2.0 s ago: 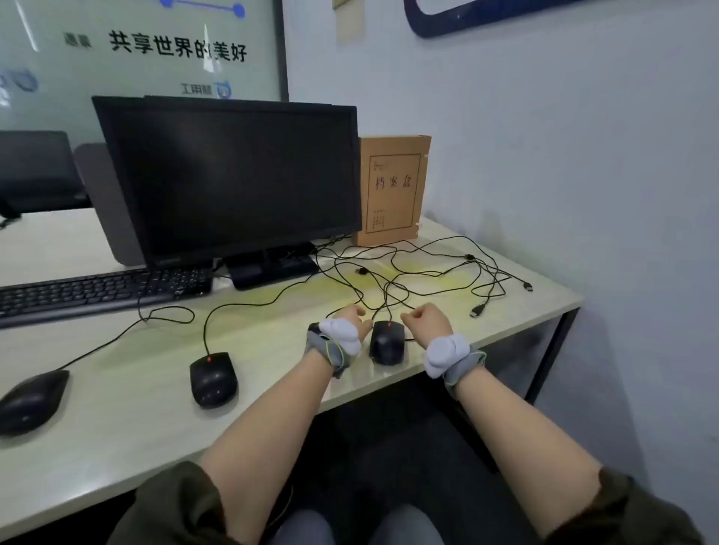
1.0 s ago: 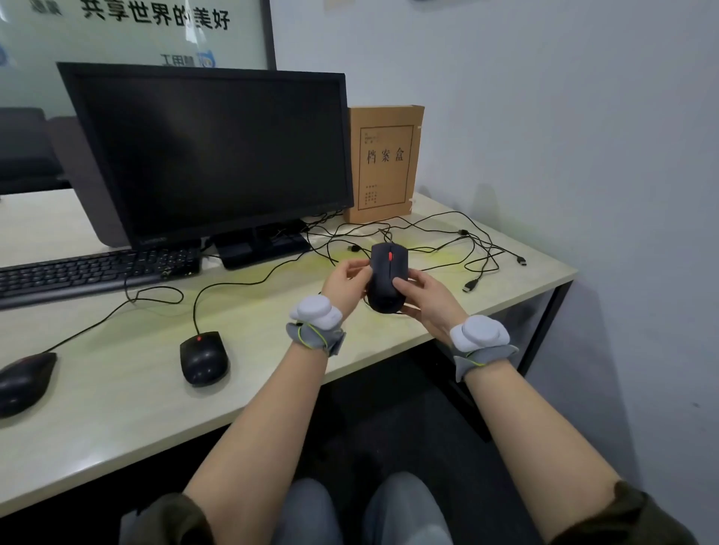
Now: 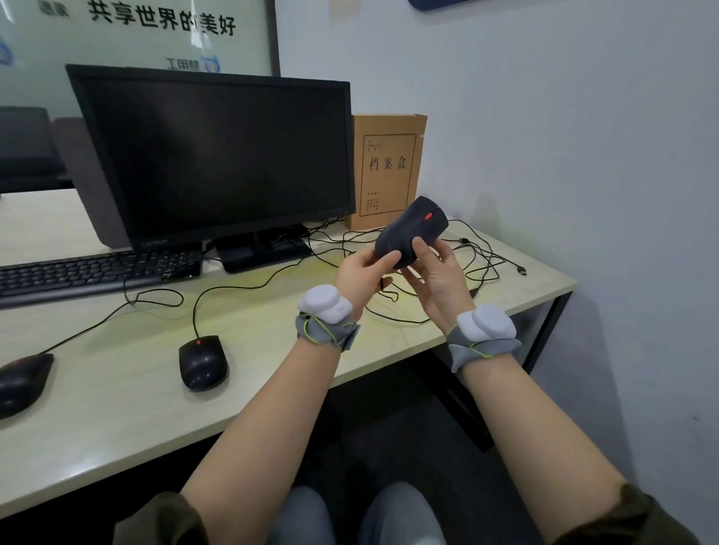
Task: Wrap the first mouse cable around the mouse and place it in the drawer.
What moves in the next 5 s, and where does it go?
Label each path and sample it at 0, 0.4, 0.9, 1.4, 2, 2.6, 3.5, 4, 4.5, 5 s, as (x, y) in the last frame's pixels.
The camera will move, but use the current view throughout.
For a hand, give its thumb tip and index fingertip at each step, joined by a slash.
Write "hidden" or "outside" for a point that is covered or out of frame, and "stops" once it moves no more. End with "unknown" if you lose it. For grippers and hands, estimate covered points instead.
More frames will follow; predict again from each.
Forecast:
black wired mouse with red scroll wheel: (410, 231) (382, 198) (353, 254) (403, 241) (385, 273) (393, 227) (398, 250) (349, 213) (386, 247) (395, 201)
left hand: (396, 253)/(398, 248) (366, 216)/(369, 214) (341, 251)/(338, 244) (366, 245)/(376, 231) (365, 262)/(375, 247) (368, 229)/(369, 225) (357, 238)/(372, 231) (334, 212)/(325, 205) (365, 238)/(370, 223) (357, 213)/(368, 212)
right hand: (414, 239)/(417, 234) (358, 297)/(357, 299) (404, 237)/(392, 238) (409, 262)/(406, 268) (383, 236)/(388, 234) (385, 260)/(373, 268) (397, 213)/(397, 216) (367, 250)/(359, 261) (384, 217)/(391, 219) (392, 238)/(384, 245)

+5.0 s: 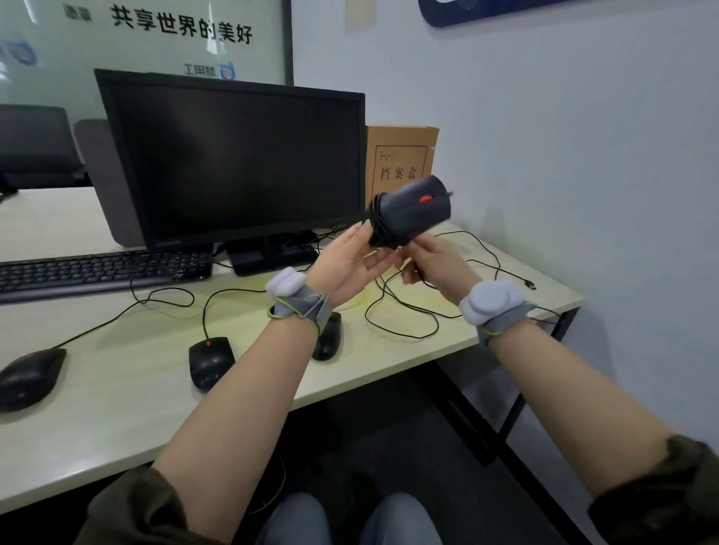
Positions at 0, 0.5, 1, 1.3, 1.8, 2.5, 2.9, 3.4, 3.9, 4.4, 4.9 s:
black wired mouse with red scroll wheel: (409, 211) (370, 229) (401, 256) (407, 270) (365, 173) (388, 239) (409, 230) (364, 222) (412, 261) (416, 203) (395, 230)
left hand: (371, 221)/(382, 221) (370, 231)/(354, 214) (378, 241)/(387, 227) (380, 251)/(394, 238) (341, 189)/(349, 182) (363, 233)/(368, 221) (373, 229)/(388, 229) (343, 227)/(343, 215) (375, 253)/(394, 242) (376, 216)/(388, 212) (372, 236)/(366, 223)
right hand: (405, 247)/(396, 253) (381, 249)/(374, 251) (395, 226)/(394, 222) (400, 229)/(395, 229) (380, 255)/(371, 254) (407, 212)/(404, 212) (418, 221)/(404, 222) (385, 248)/(379, 260) (400, 226)/(407, 224) (412, 232)/(414, 237) (393, 279)/(388, 286)

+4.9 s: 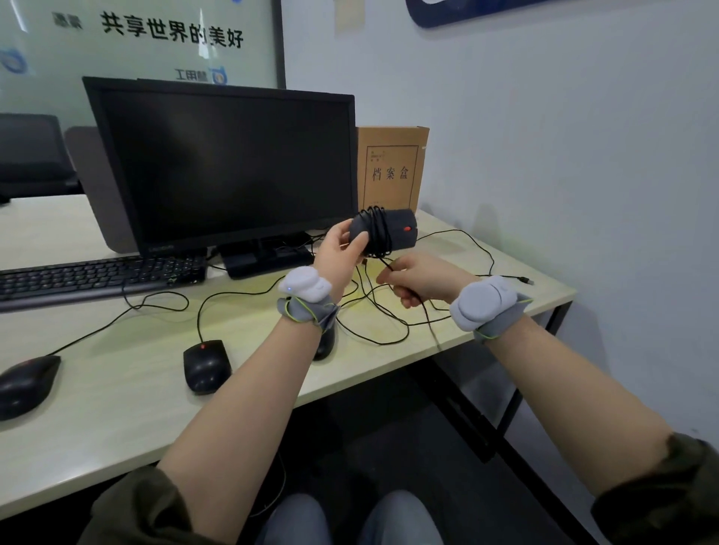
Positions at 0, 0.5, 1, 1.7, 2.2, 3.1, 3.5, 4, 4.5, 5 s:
black wired mouse with red scroll wheel: (384, 229) (400, 268) (427, 259) (365, 244) (316, 299) (184, 419) (119, 482) (77, 537) outside outside
left hand: (362, 236)/(356, 223) (377, 260)/(384, 244) (383, 251)/(403, 243) (343, 246)/(338, 232) (297, 282)/(307, 278) (134, 509)/(119, 527) outside outside (24, 532)/outside outside
right hand: (384, 278)/(379, 286) (402, 241)/(411, 243) (423, 224)/(413, 226) (365, 284)/(364, 275) (335, 304)/(332, 292) (183, 401)/(198, 371) (115, 459)/(145, 411) (68, 513)/(104, 458) outside/(66, 519) outside/(101, 517)

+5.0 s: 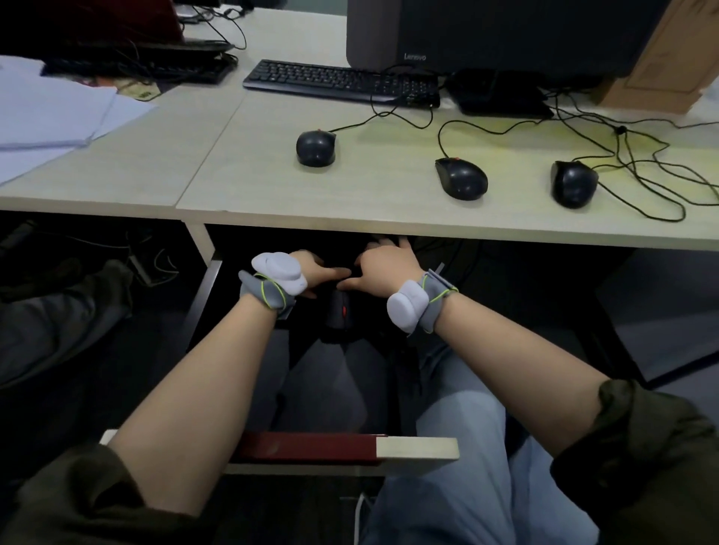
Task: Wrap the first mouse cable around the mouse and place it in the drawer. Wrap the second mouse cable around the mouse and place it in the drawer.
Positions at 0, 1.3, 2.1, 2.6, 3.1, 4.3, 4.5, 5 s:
all-black wired mouse: (574, 183) (574, 183) (574, 183) (584, 187) (640, 160) outside outside (667, 54)
left hand: (350, 272)/(330, 283) (363, 235)/(347, 244) (589, 168)/(563, 171) (604, 181)/(574, 165) (661, 62)/(660, 85) (715, 72)/outside outside (637, 60)/(640, 41)
right hand: (337, 282)/(361, 265) (370, 247)/(372, 249) (618, 180)/(619, 196) (622, 165)/(604, 169) (684, 130)/(637, 139) outside outside/(695, 75) outside

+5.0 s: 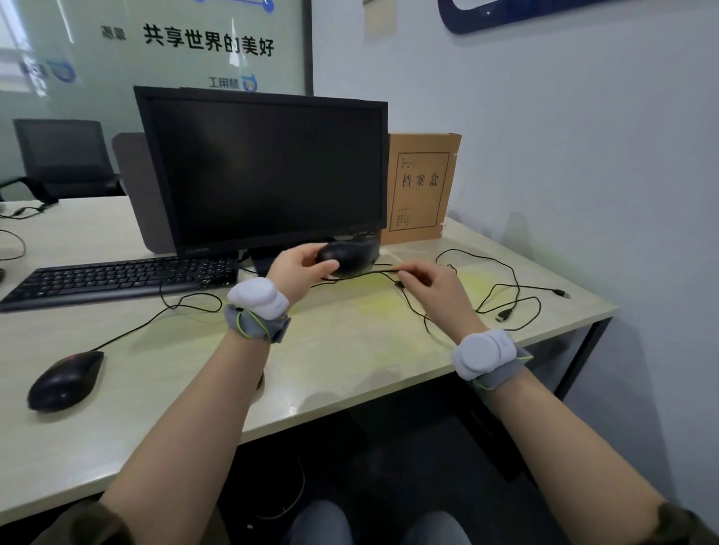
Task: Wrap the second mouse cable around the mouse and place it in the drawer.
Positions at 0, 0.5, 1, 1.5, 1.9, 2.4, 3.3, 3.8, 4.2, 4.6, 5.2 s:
all-black wired mouse: (349, 256) (393, 277) (366, 257) (383, 294) (414, 280) (370, 252) (403, 237) (351, 267) (409, 298) (383, 223) (397, 307)
left hand: (334, 261)/(335, 245) (351, 274)/(368, 266) (342, 259)/(348, 256) (364, 286)/(370, 277) (371, 277)/(391, 274) (351, 255)/(356, 249) (358, 241)/(377, 243) (332, 266)/(336, 263) (367, 283)/(383, 284) (349, 237)/(362, 237) (367, 292)/(381, 290)
right hand: (399, 273)/(387, 269) (419, 274)/(407, 271) (365, 322)/(368, 326) (407, 278)/(401, 279) (422, 272)/(410, 269) (372, 302)/(369, 303) (405, 270)/(394, 276) (383, 272)/(377, 280) (404, 260)/(407, 263) (386, 304)/(378, 316) (405, 261)/(414, 262)

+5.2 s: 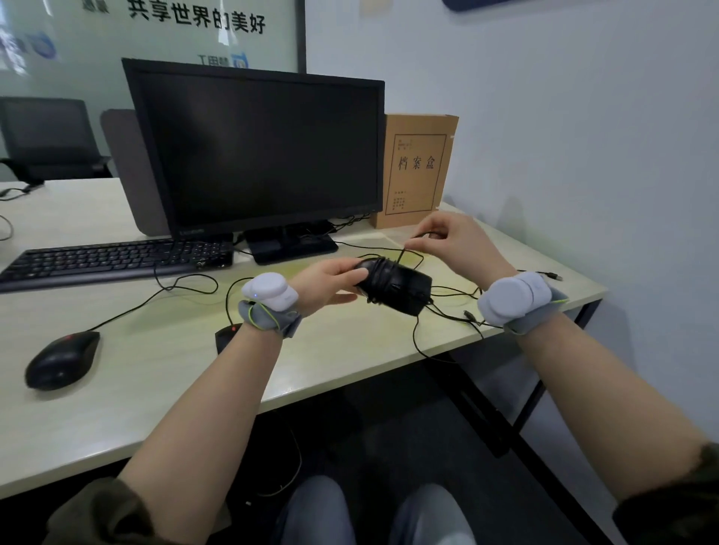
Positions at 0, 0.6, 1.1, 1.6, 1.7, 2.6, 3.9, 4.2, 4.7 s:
all-black wired mouse: (394, 285) (376, 227) (400, 274) (423, 231) (417, 225) (378, 246) (152, 498) outside outside
left hand: (364, 272)/(379, 270) (352, 230)/(360, 227) (380, 262)/(390, 258) (381, 234)/(396, 238) (377, 230)/(391, 231) (348, 244)/(362, 241) (142, 444)/(151, 455) outside outside
right hand: (402, 239)/(412, 241) (379, 290)/(379, 299) (401, 246)/(410, 250) (435, 252)/(430, 251) (418, 254)/(413, 254) (378, 295)/(364, 296) (162, 467)/(167, 478) outside outside

